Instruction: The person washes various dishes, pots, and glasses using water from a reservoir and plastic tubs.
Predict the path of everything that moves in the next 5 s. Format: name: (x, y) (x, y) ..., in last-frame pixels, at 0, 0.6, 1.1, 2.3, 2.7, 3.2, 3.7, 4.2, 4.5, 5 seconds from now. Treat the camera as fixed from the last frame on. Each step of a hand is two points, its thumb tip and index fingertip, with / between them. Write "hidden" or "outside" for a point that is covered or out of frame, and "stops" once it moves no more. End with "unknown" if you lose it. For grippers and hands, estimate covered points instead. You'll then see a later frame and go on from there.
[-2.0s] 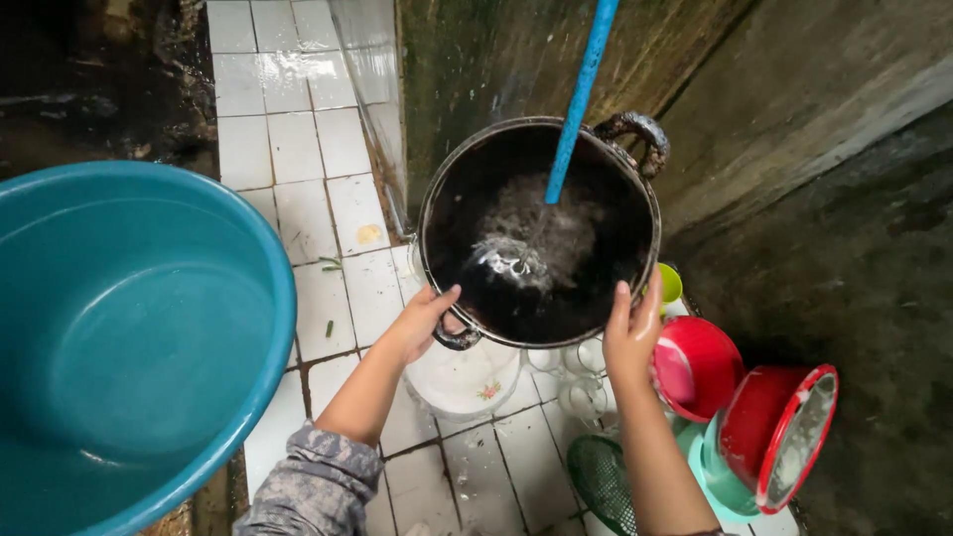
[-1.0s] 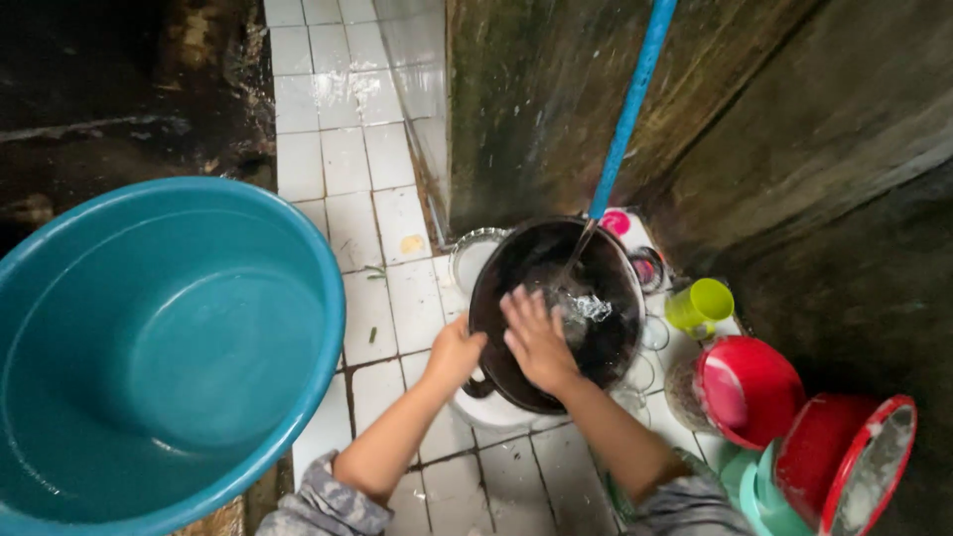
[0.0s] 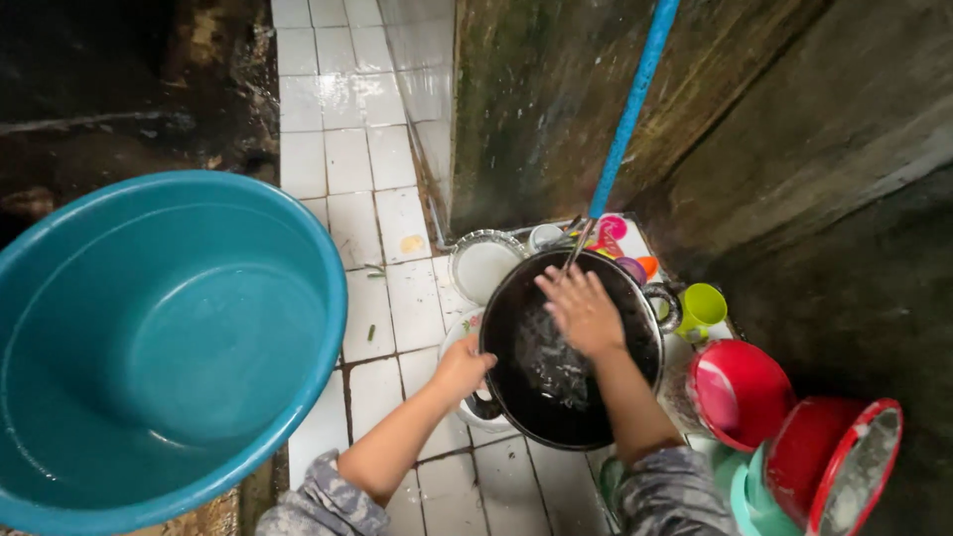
black wok: (570, 348) (565, 324) (591, 348) (653, 317) (539, 302) (455, 305) outside outside hidden hidden
left hand: (493, 359)/(502, 343) (494, 347)/(501, 331) (523, 371)/(531, 358) (550, 248)/(557, 244) (469, 255)/(473, 254) (359, 322)/(370, 314) outside outside unknown
right hand: (550, 307)/(548, 272) (527, 330)/(527, 293) (580, 329)/(583, 292) (752, 320)/(753, 299) (637, 297)/(634, 277) (549, 287)/(525, 282) (140, 471)/(151, 346) outside unknown

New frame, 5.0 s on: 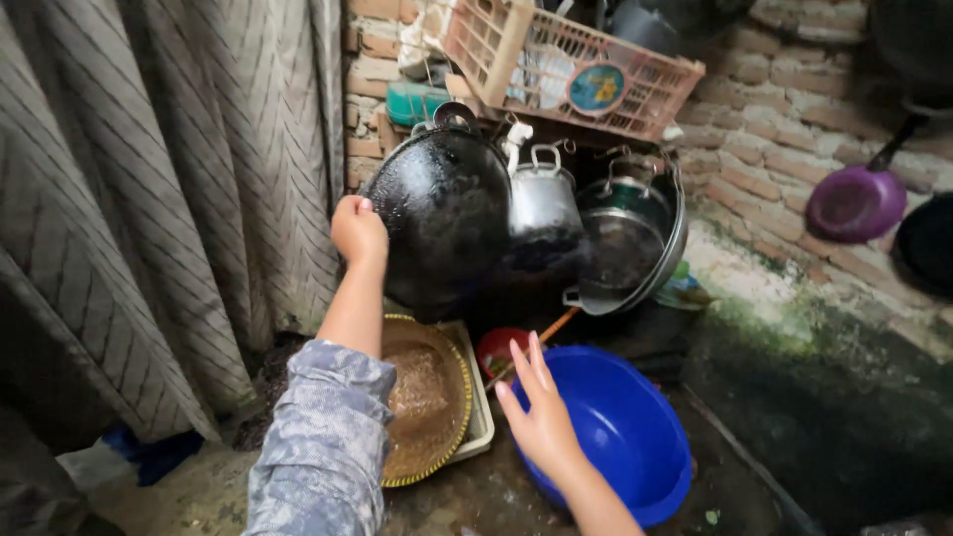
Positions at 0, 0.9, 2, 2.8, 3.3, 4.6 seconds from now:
black wok: (436, 220) (424, 202) (450, 226) hidden hidden hidden
left hand: (366, 203)/(364, 205) (345, 168)/(345, 168) (573, 379)/(572, 343) outside outside outside
right hand: (500, 391)/(515, 344) (561, 417)/(564, 370) (588, 407)/(589, 378) outside outside outside

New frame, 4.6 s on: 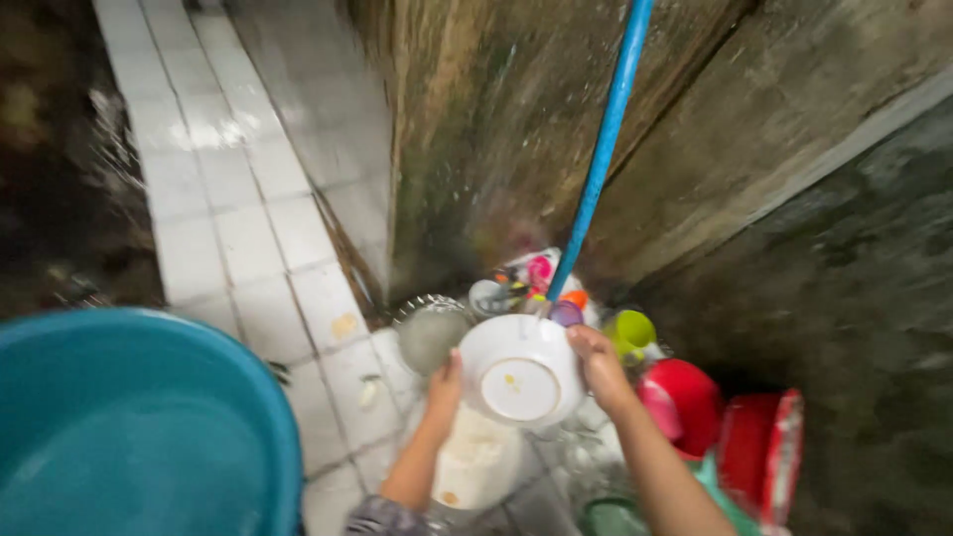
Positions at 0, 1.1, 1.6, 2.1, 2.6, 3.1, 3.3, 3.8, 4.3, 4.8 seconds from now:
white plate with pink flowers: (520, 372) (507, 358) (516, 364) (488, 341) (486, 338) (501, 357) (513, 339) (501, 347) (500, 353) (512, 361)
left hand: (454, 350)/(460, 353) (452, 342)/(467, 340) (484, 342)/(494, 346) (431, 328)/(452, 330) (430, 330)/(450, 329) (472, 329)/(481, 335) (463, 329)/(480, 326) (430, 348)/(456, 345) (450, 356)/(467, 352) (460, 367)/(477, 362)
right hand: (569, 330)/(559, 336) (483, 351)/(484, 323) (526, 317)/(525, 300) (492, 353)/(502, 314) (491, 372)/(486, 334) (507, 308)/(520, 286) (480, 351)/(478, 313) (565, 335)/(556, 319) (538, 330)/(520, 322) (551, 396)/(530, 373)

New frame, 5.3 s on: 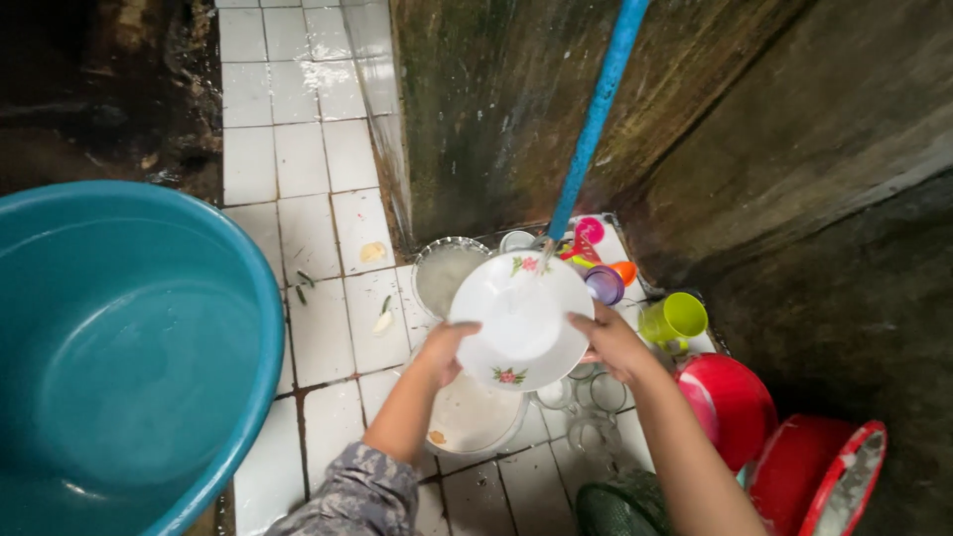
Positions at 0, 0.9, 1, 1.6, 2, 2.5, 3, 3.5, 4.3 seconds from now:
left hand: (478, 325)/(481, 318) (462, 297)/(473, 308) (460, 298)/(475, 310) (446, 290)/(460, 298) (447, 295)/(464, 301) (457, 302)/(470, 309) (455, 299)/(468, 304) (447, 303)/(461, 307) (462, 306)/(464, 305)
right hand: (572, 317)/(566, 310) (562, 309)/(582, 289) (547, 308)/(565, 273) (517, 334)/(508, 307) (497, 356)/(486, 323) (487, 313)/(483, 277) (509, 305)/(505, 272) (470, 337)/(477, 303) (556, 306)/(554, 289)

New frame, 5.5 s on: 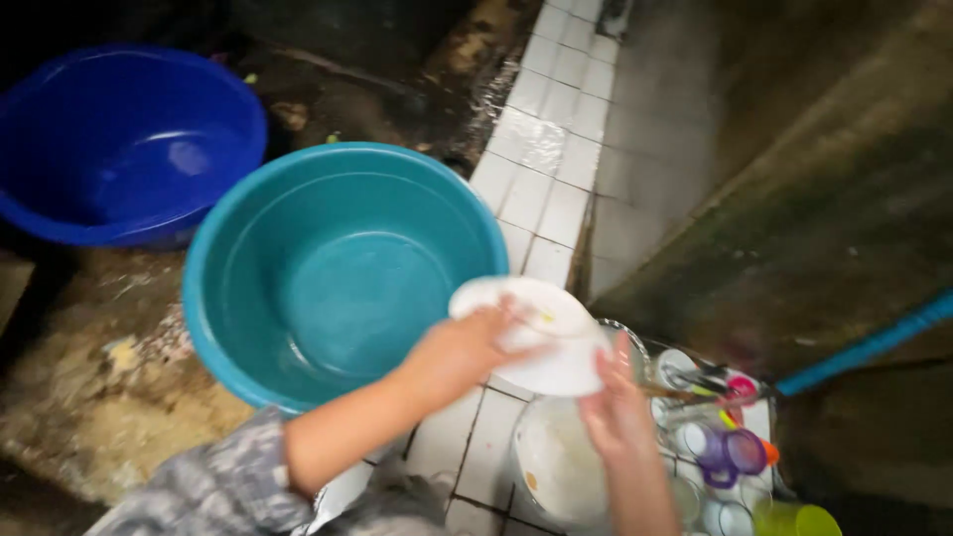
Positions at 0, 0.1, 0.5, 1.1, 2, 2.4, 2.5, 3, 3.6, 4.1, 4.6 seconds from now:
white plate with pink flowers: (532, 335) (468, 312) (367, 307) (371, 325) (366, 283) stops
cream plate with orange motif: (569, 463) (569, 463) (569, 463) (569, 463) (569, 463) (569, 463) (565, 445) (578, 397) (629, 411) (653, 426) (644, 401)
left hand: (490, 352)/(543, 334) (423, 327)/(441, 281) (354, 293)/(349, 296) (367, 323)/(318, 307) (536, 315)/(543, 303) (594, 392)/(590, 391) (568, 411)/(565, 410) (549, 356)/(540, 349) (578, 379)/(574, 371) (624, 370)/(632, 381) (637, 366)/(642, 376)
right hand: (598, 360)/(609, 334) (534, 336)/(563, 309) (403, 314)/(411, 292) (403, 337)/(408, 349) (544, 335)/(546, 328) (521, 496)/(530, 478) (525, 498)/(530, 475) (622, 428)/(619, 416) (691, 411)/(682, 412) (712, 439)/(698, 428) (683, 376)/(692, 367)

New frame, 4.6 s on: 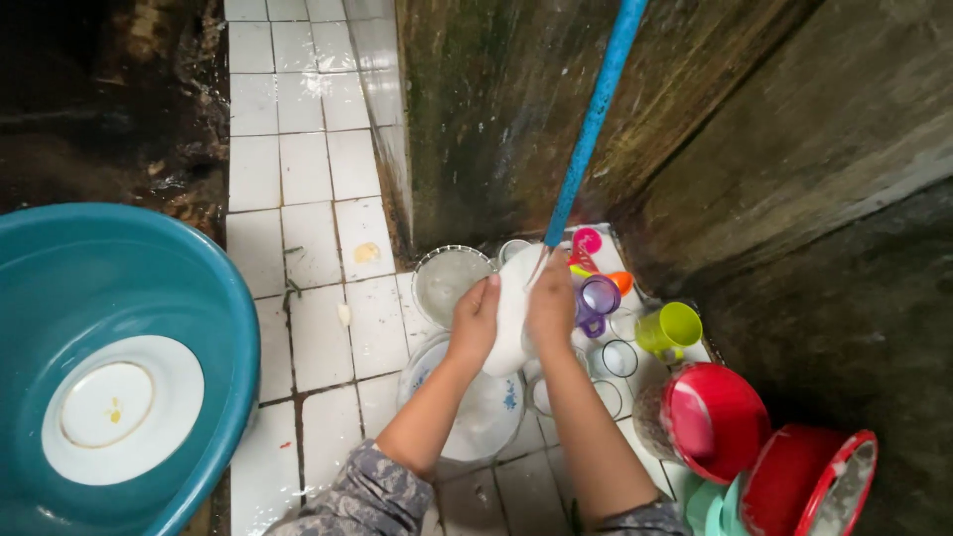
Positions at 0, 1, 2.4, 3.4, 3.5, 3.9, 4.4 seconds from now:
cream plate with orange motif: (517, 310) (520, 305) (502, 286) (540, 304) (527, 308) (503, 315) (522, 315)
left hand: (495, 280)/(507, 284) (485, 268)/(500, 273) (452, 264)/(471, 268) (471, 252)/(515, 275) (475, 272)/(504, 289) (462, 292)/(478, 299) (473, 302)/(491, 306)
right hand: (539, 263)/(545, 247) (527, 273)/(533, 247) (498, 328)/(502, 292) (544, 360)/(529, 340) (527, 369)/(512, 342) (502, 269)/(496, 265) (513, 240)/(514, 279)

